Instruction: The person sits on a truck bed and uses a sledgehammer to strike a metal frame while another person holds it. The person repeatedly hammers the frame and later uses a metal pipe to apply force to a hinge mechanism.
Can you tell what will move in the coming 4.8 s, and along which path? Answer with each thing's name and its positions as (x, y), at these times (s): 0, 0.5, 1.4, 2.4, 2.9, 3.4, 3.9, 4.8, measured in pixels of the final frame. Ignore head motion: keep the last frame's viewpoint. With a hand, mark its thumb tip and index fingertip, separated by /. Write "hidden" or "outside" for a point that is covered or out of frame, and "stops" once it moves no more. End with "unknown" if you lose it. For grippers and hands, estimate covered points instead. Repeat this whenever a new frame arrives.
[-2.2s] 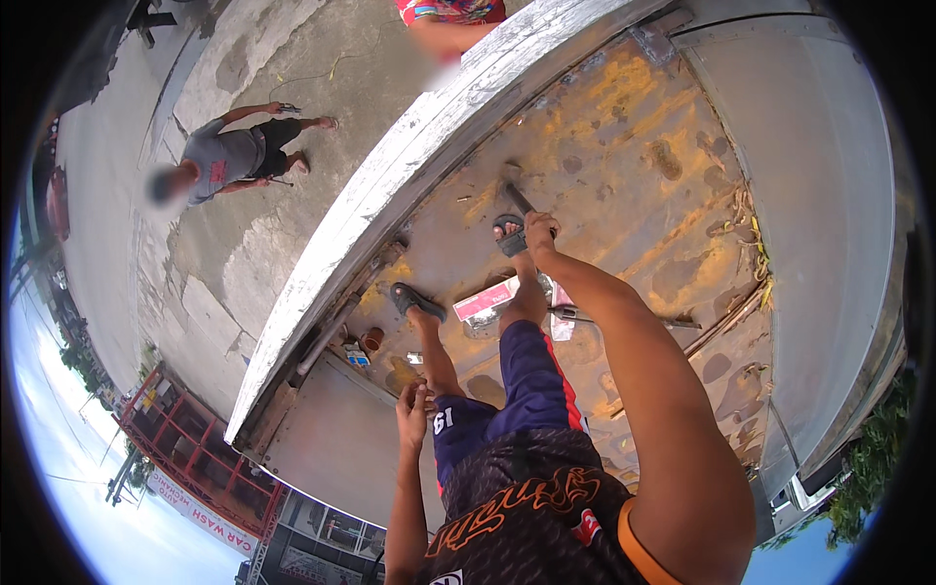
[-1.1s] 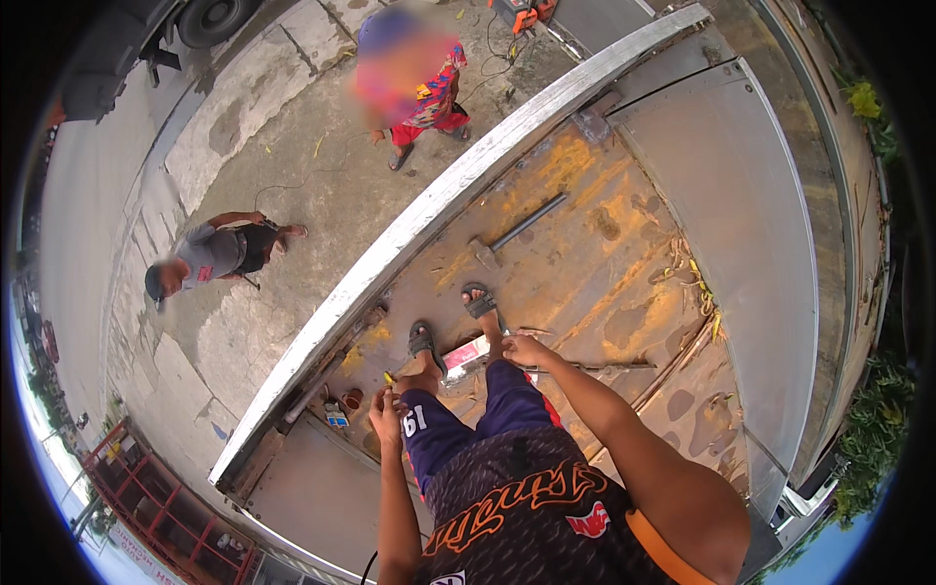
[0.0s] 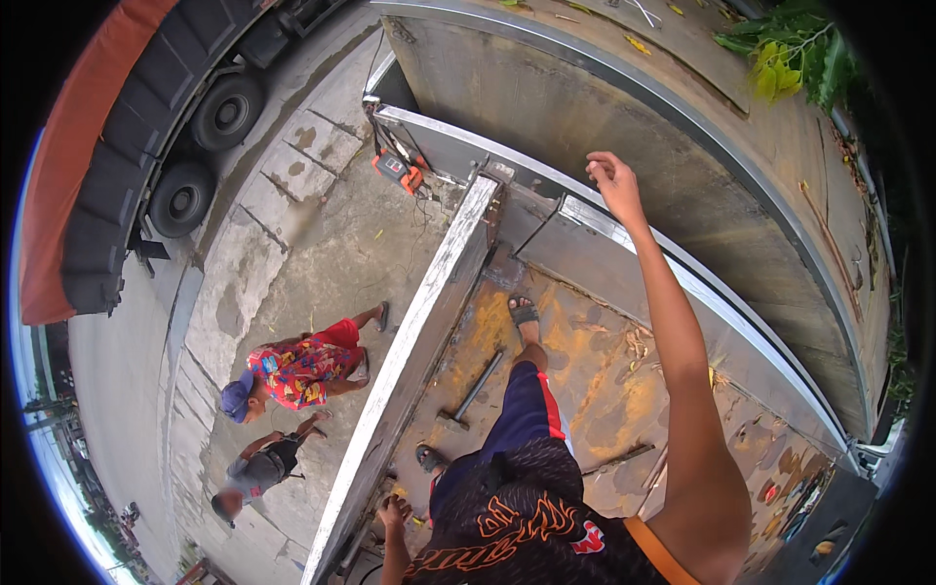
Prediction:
silver metal tailgate: (409, 351) (409, 351) (409, 351) (409, 351) (409, 351) (446, 372) (451, 367) (451, 365)
metal latch lever: hidden (523, 236) hidden (552, 217) (501, 191) (522, 193) (525, 194) (456, 174)
left hand: (394, 494)/(395, 494) (446, 466)/(449, 467) (466, 437)/(472, 439) (476, 468)/(479, 470) (349, 462)/(373, 480) (373, 449)/(378, 476) (375, 449)/(379, 488) (378, 451)/(383, 491)
right hand: (591, 165)/(588, 160) (538, 228)/(517, 215) (560, 194)/(549, 190) (536, 195)/(546, 217) (483, 161)/(495, 170) (500, 218)/(507, 206) (498, 208)/(503, 207) (419, 162)/(435, 172)

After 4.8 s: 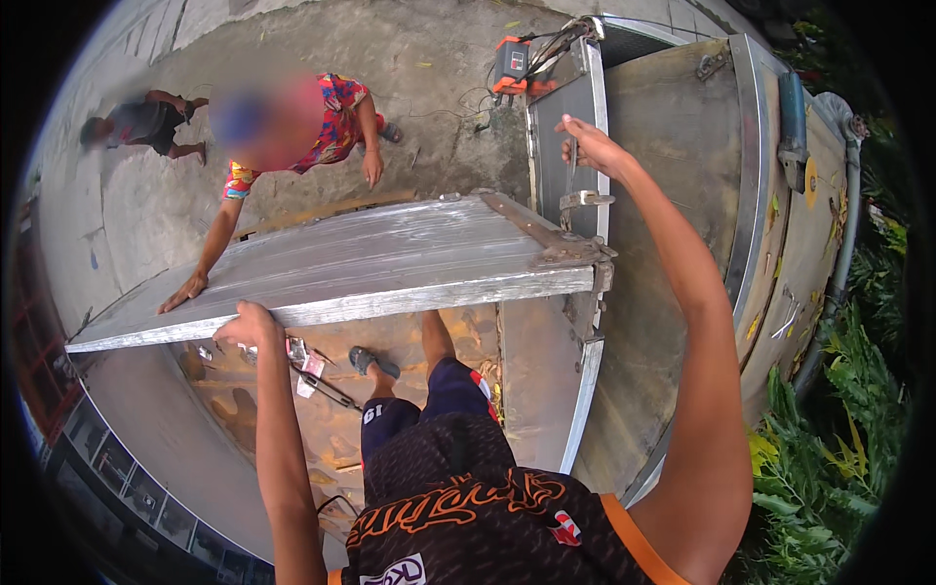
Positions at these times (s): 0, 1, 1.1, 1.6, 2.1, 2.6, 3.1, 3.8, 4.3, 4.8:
silver metal tailgate: (366, 263) (300, 276) (287, 275) (219, 266) (309, 218) (319, 218) (327, 204) (270, 181) (287, 164) (284, 151)
left hand: (243, 304)/(219, 341) (261, 297)/(207, 301) (259, 312)/(221, 294) (302, 290)/(268, 261) (266, 234)/(235, 219) (247, 216)/(222, 185) (237, 176)/(210, 150) (320, 348)/(314, 348) (349, 389)/(347, 389) (346, 400)/(344, 400)
right hand: (566, 126)/(562, 146) (362, 298)/(397, 258) (371, 288)/(407, 254) (409, 253)/(437, 229) (362, 211)/(412, 178) (334, 197)/(389, 152) (319, 156)/(374, 110) (353, 61)/(386, 20) (366, 45)/(396, 3) (370, 31)/outside

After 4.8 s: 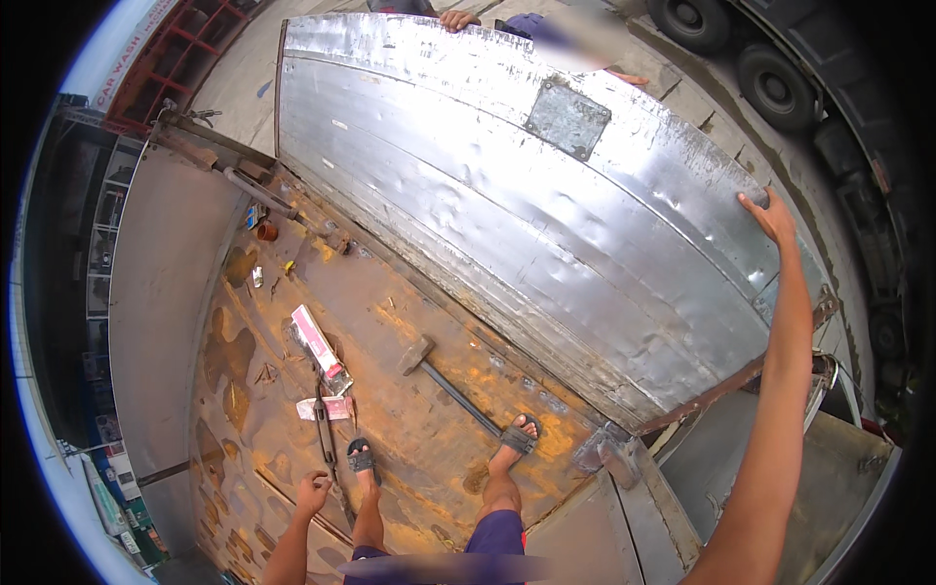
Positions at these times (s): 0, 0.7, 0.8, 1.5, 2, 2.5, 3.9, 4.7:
left hand: (330, 479)/(325, 475) (356, 508)/(353, 502) (361, 511)/(358, 504) (300, 484)/(307, 481) (309, 495)/(316, 494) (294, 475)/(302, 477) (175, 275)/(182, 275) (207, 273)/(214, 276)
right hand: (739, 198)/(767, 188) (545, 447)/(555, 431) (525, 494)/(537, 477) (423, 536)/(448, 536) (393, 494)/(412, 490) (387, 480)/(406, 479) (261, 241)/(273, 244) (244, 238)/(255, 235)

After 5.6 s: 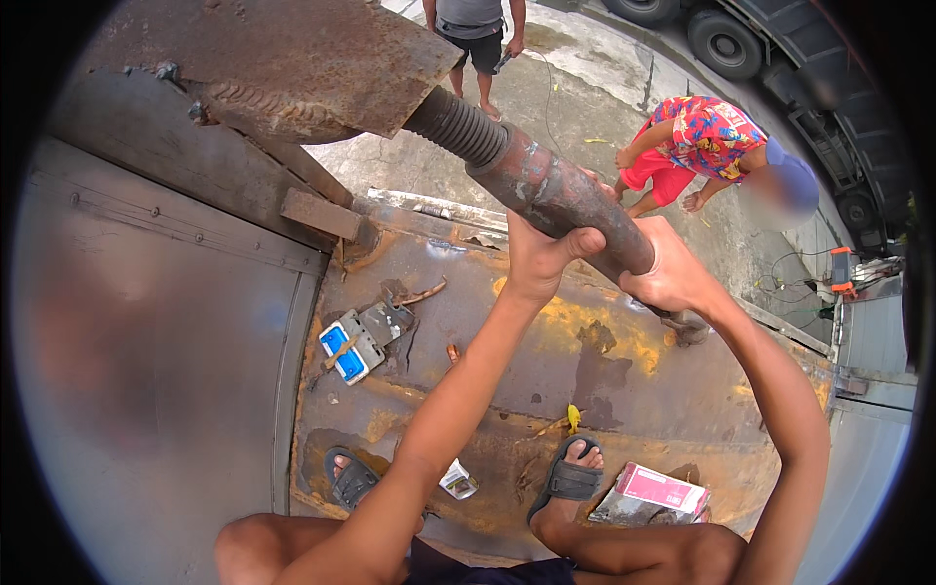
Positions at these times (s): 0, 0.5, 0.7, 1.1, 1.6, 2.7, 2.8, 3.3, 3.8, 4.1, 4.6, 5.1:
small hammer with metal handle: (566, 310) (566, 310) (566, 310) (566, 310) (566, 310) (566, 310) (566, 310) (566, 310) (566, 310) (566, 317) (576, 353) (608, 342)
large rusty turnbuckle: (570, 208) (576, 214) (581, 204) (540, 194) (521, 181) (561, 241) (554, 244) (548, 257) (583, 235) (568, 218) stops
left hand: (598, 240)/(579, 168) (596, 223)/(576, 192) (602, 215)/(580, 184) (523, 175)/(537, 157) (477, 156)/(493, 139) (462, 162)/(481, 160) (454, 169)/(483, 168) (397, 220)/(486, 183) (482, 199)/(520, 184) (482, 188)/(526, 180) (490, 243)/(536, 244) (557, 300)/(603, 313)
right hand: (628, 278)/(621, 258) (625, 280)/(628, 260) (624, 273)/(619, 252) (580, 247)/(579, 208) (541, 227)/(553, 218) (721, 319)/(729, 306) (747, 345)/(757, 336) (763, 407)/(784, 411) (573, 352)/(577, 321) (568, 358)/(576, 320) (572, 426)/(594, 380) (593, 406)/(620, 356)

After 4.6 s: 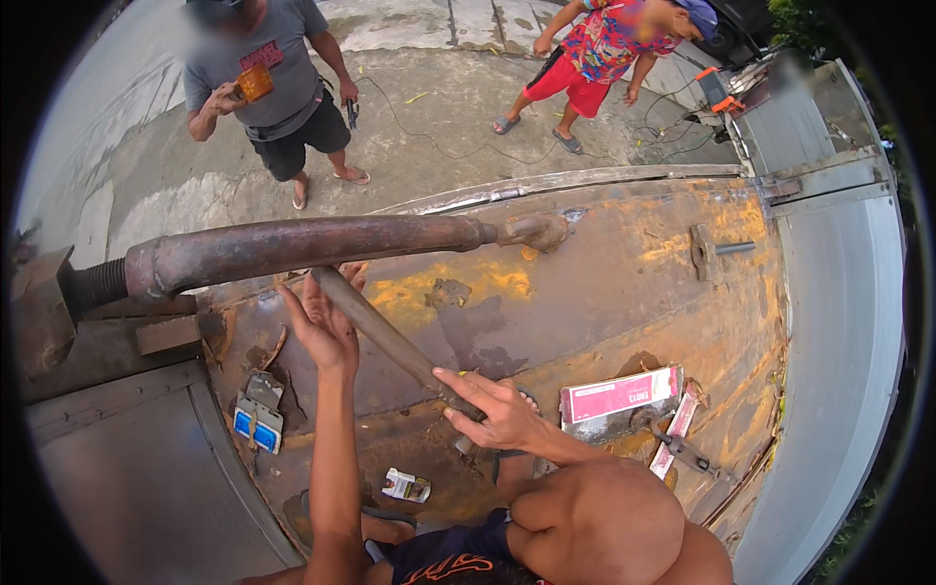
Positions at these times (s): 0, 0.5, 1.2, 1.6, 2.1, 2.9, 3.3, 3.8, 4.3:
sledgehammer with black pipe handle: (722, 250) (722, 250) (722, 250) (722, 250) (722, 250) (722, 250) (722, 250) (730, 242) (749, 285)
small hammer with metal handle: (407, 355) (437, 323) (445, 326) (617, 347) (667, 320) (668, 311) stops
left hand: (276, 294)/(324, 258) (353, 321)/(416, 296) (394, 305)/(438, 298) (500, 357)/(497, 362) (492, 301)/(474, 307) (360, 475)/(366, 492) (540, 294)/(531, 323) (611, 311)/(601, 336) (741, 335)/(678, 358)
right hand: (455, 413)/(442, 368) (457, 392)/(458, 331) (479, 417)/(481, 381) (612, 405)/(614, 386) (630, 376)/(638, 358) (625, 342)/(616, 337) (684, 290)/(702, 266) (703, 280)/(701, 264) (719, 546)/(701, 460)

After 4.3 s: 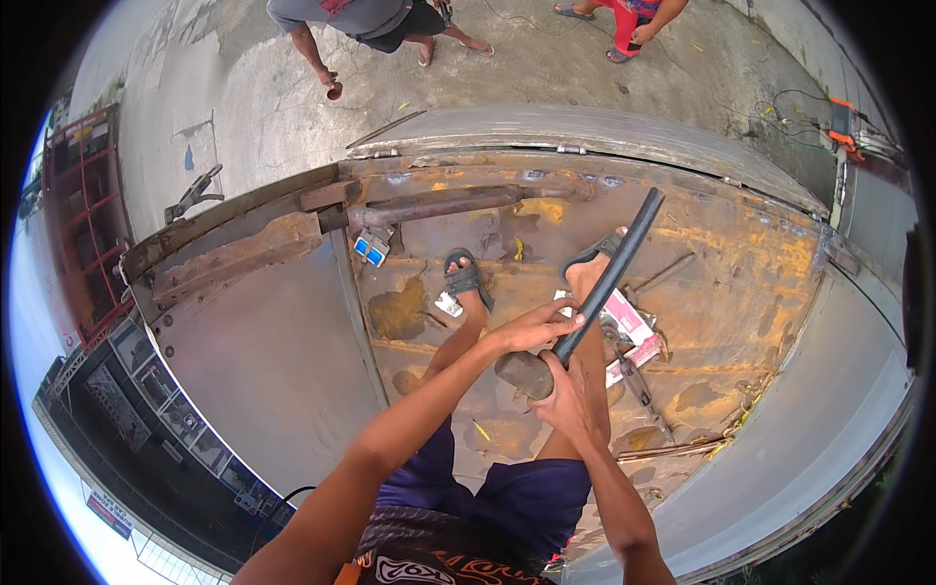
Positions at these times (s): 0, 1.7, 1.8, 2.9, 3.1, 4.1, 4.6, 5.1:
sledgehammer with black pipe handle: (592, 304) (472, 281) (472, 279) (492, 275) (492, 274) (500, 315) (557, 262) (511, 42)
large rusty turnbuckle: (439, 203) (439, 203) (439, 203) (430, 206) (428, 207) (437, 205) (399, 211) (399, 211)
left hand: (579, 320)/(576, 309) (464, 338)/(472, 329) (461, 335)/(472, 331) (512, 334)/(528, 338) (513, 334)/(529, 338) (519, 404)/(531, 388) (559, 282)/(536, 210) (510, 67)/(502, 65)
right hand: (533, 399)/(544, 354) (481, 374)/(465, 342) (481, 374)/(465, 343) (549, 368)/(514, 336) (550, 367)/(515, 335) (555, 422)/(519, 391) (633, 398)/(570, 291) outside

